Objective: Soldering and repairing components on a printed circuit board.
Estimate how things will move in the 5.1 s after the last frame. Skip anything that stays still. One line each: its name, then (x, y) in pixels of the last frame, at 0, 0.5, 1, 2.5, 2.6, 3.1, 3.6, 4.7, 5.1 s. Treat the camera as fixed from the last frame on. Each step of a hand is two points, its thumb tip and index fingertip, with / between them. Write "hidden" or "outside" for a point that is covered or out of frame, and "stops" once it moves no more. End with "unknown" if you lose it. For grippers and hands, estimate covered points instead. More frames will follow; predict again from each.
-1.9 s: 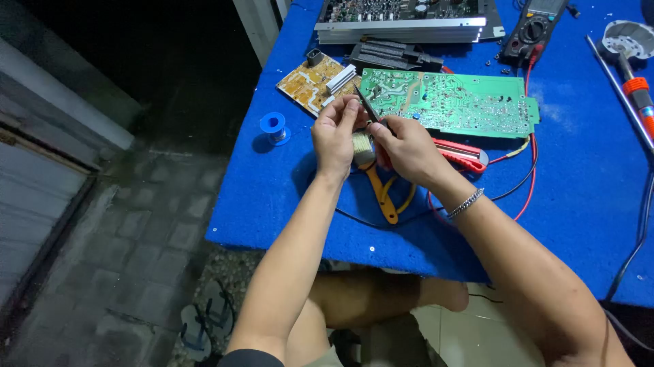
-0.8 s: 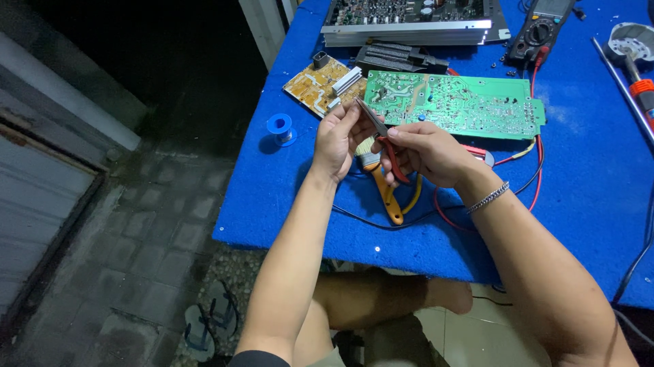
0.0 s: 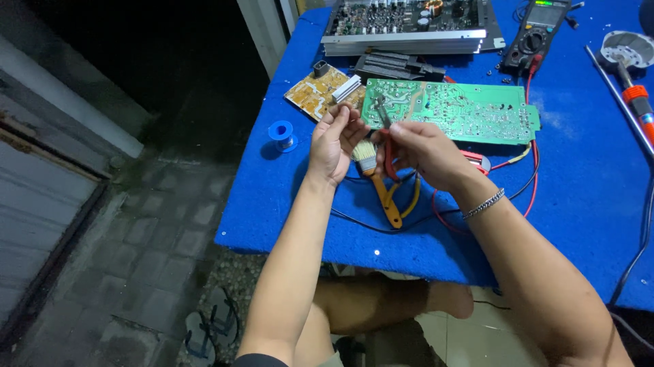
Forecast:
red-handled needle-nose pliers: (388, 129) (394, 119) (389, 127) (388, 128) (388, 128) (478, 97) (556, 126) stops
orange and black soldering iron: (639, 102) (639, 102) (639, 102) (639, 102) (639, 102) (639, 102) (639, 102) (562, 62) (461, 105)
tiny component with wire leads: (346, 106) (364, 108) (366, 111) (363, 112) (363, 112) hidden hidden hidden (359, 109)
left hand: (343, 108)/(348, 104) (362, 110)/(360, 104) (365, 113)/(358, 106) (364, 116)/(366, 115) (364, 116)/(366, 116) (351, 113)/(355, 114) (367, 123)/(369, 126) (358, 118)/(361, 117) (355, 115)/(357, 116)
right hand: (393, 125)/(379, 137) (387, 128)/(395, 110) (387, 136)/(393, 124) (386, 138)/(393, 124) (387, 139)/(392, 125) (465, 90)/(472, 81) outside/(640, 104) (592, 67)/(573, 59) (485, 98)/(464, 95)

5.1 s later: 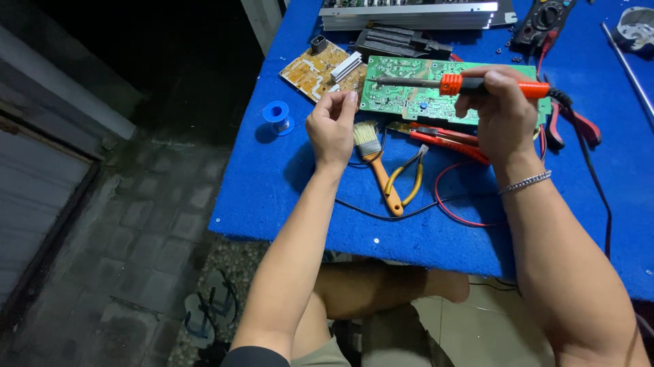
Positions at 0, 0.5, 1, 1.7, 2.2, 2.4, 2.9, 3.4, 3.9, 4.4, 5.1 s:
orange and black soldering iron: (466, 86) (455, 89) (455, 89) (453, 88) (454, 90) (453, 90) (452, 89) (451, 89) (452, 88) (452, 89) outside
left hand: (352, 96)/(354, 97) (358, 92)/(359, 99) (358, 92)/(360, 99) (357, 92)/(360, 98) (357, 91)/(359, 97) (359, 92)/(359, 97) (358, 92)/(360, 98) (355, 92)/(358, 98) (357, 90)/(359, 93) (361, 94)/(360, 95) (376, 107)/(373, 105)
right hand: (493, 79)/(470, 75) (480, 81)/(456, 73) (478, 79)/(456, 73) (475, 80)/(454, 74) (474, 81)/(454, 76) (474, 80)/(454, 75) (474, 82)/(453, 75) (473, 80)/(453, 75) (474, 80)/(453, 73) (475, 79)/(455, 73) outside

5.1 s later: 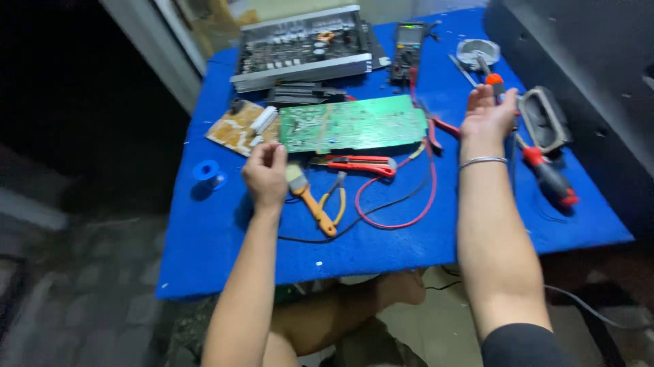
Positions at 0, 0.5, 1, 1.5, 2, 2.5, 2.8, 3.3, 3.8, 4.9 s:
green circuit board: (352, 124) (352, 124) (360, 121) (336, 121) (323, 140) (318, 130) (318, 130) (324, 132) (325, 131) (331, 130)
left hand: (289, 147)/(288, 146) (265, 152)/(270, 155) (224, 182)/(225, 186) (229, 181)/(230, 184) (299, 136)/(297, 138) (314, 138)/(313, 138) (313, 142)/(313, 141) (319, 144)/(320, 145) (321, 147)/(320, 145) (307, 133)/(307, 133)
right hand: (533, 90)/(506, 81) (463, 71)/(449, 70) (406, 107)/(420, 78) (397, 99)/(392, 96) (359, 112)/(356, 98) (320, 134)/(320, 136) (350, 113)/(353, 105) (371, 115)/(384, 100) (513, 92)/(479, 87) (407, 122)/(407, 112)

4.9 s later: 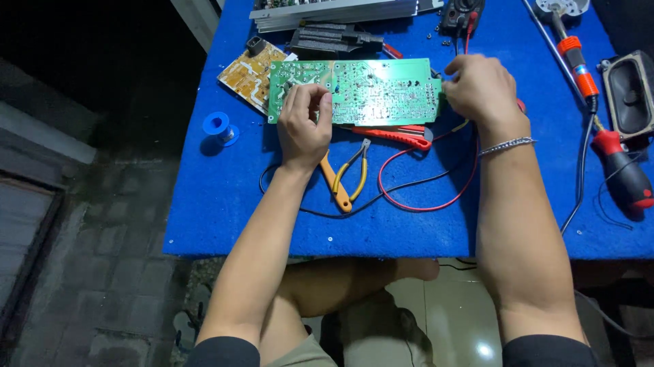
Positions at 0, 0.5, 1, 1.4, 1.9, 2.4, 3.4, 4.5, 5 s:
red-handled needle-nose pliers: (519, 105) (471, 94) (412, 86) (323, 101) (317, 101) (317, 99) (319, 111) (346, 83) (340, 88)
green circuit board: (356, 93) (343, 97) stops
tiny component with wire leads: hidden hidden hidden (293, 81) (295, 82) (294, 82) (298, 79) (334, 94) (332, 97)
left hand: (327, 95)/(327, 95) (307, 92)/(306, 92) (304, 89)/(304, 87) (288, 84)/(292, 86) (291, 84)/(294, 85) (291, 84)/(294, 86) (298, 82)/(296, 77) (337, 97)/(335, 88) (331, 99)/(333, 98)
right hand: (450, 85)/(451, 72) (467, 105)/(476, 78) (407, 58)/(415, 33) (329, 110)/(312, 74) (324, 113)/(308, 82) (324, 113)/(308, 81) (327, 115)/(310, 92) (336, 94)/(342, 56) (337, 93)/(328, 62)

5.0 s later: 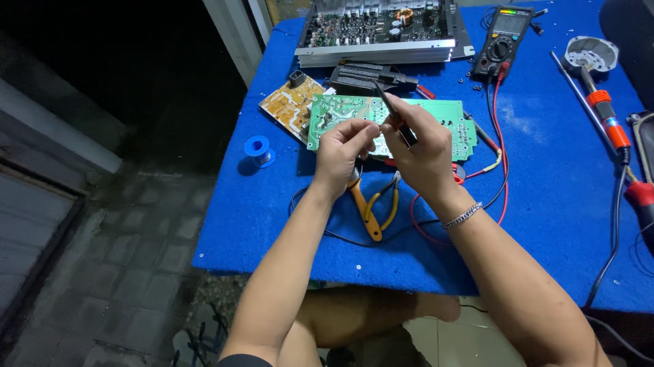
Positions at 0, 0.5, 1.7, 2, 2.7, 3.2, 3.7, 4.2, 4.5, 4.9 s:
red-handled needle-nose pliers: (400, 119) (390, 119) (377, 125) (377, 125) (375, 122) (405, 116) (411, 111) stops
tiny component with wire leads: (379, 126) (351, 110) (348, 113) (348, 113) (343, 112) (373, 125) (382, 127) (380, 129) (379, 124) (365, 117)
left hand: (376, 128)/(376, 127) (346, 113)/(353, 115) (344, 114)/(349, 118) (343, 116)/(347, 118) (339, 115)/(343, 118) (374, 129)/(373, 128) (381, 131)/(378, 127) (379, 131)/(382, 135) (372, 122)/(379, 128) (371, 127)/(368, 117)
right hand: (385, 123)/(383, 95) (384, 120)/(378, 91) (373, 132)/(363, 101) (374, 133)/(362, 103) (375, 128)/(364, 100) (384, 125)/(385, 89) (388, 121)/(394, 88) (382, 125)/(387, 95) (388, 123)/(394, 95) (394, 111)/(392, 89)

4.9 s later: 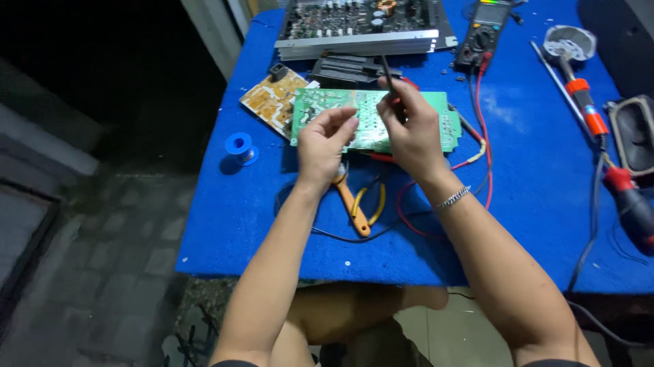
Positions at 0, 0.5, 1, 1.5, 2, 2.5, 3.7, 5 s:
red-handled needle-nose pliers: (396, 102) (380, 118) (371, 128) (370, 127) (377, 121) (382, 139) (329, 104) (339, 108)
orange and black soldering iron: (581, 95) (581, 95) (581, 95) (581, 95) (581, 95) (581, 95) (581, 95) (578, 66)
tiny component with wire leads: (351, 110) (335, 103) (324, 102) (329, 103) hidden hidden hidden hidden
left hand: (358, 121)/(354, 110) (331, 106)/(331, 104) (316, 104)/(317, 103) (324, 108)/(324, 105) (310, 102)/(316, 109) (367, 137)/(393, 108) (356, 115)/(342, 108) (364, 115)/(349, 109)
right hand: (381, 103)/(378, 81) (373, 127)/(366, 102) (361, 134)/(364, 114) (359, 135)/(366, 114) (363, 128)/(369, 111) (390, 116)/(381, 102) (645, 97)/(593, 93) (608, 67)/(592, 50)

